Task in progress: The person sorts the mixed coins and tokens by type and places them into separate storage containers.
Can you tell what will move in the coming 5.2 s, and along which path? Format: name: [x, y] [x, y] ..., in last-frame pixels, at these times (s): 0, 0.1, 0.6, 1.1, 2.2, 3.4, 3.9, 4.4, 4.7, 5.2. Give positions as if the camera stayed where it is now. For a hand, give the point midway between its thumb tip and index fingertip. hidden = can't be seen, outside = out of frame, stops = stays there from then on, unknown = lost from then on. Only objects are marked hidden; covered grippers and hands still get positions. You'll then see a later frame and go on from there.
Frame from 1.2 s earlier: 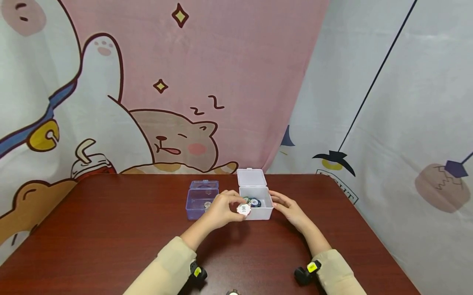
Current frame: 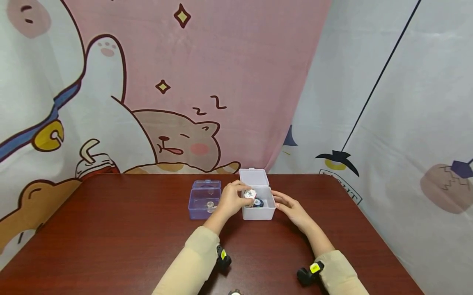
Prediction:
left hand: [258, 195] [258, 195] [259, 195] [259, 196] [261, 197] [264, 224] [261, 245] [255, 272] [251, 284] [248, 292]

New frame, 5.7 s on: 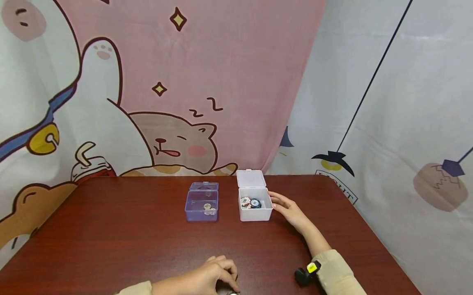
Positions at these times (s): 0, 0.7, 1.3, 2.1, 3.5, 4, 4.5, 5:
brown and white poker chip: [233, 293] [233, 292] [234, 291] [238, 266] [247, 215] [248, 200] [250, 195] [249, 194]
left hand: outside outside outside [246, 270] [256, 217] [257, 201] [258, 196] [257, 195]

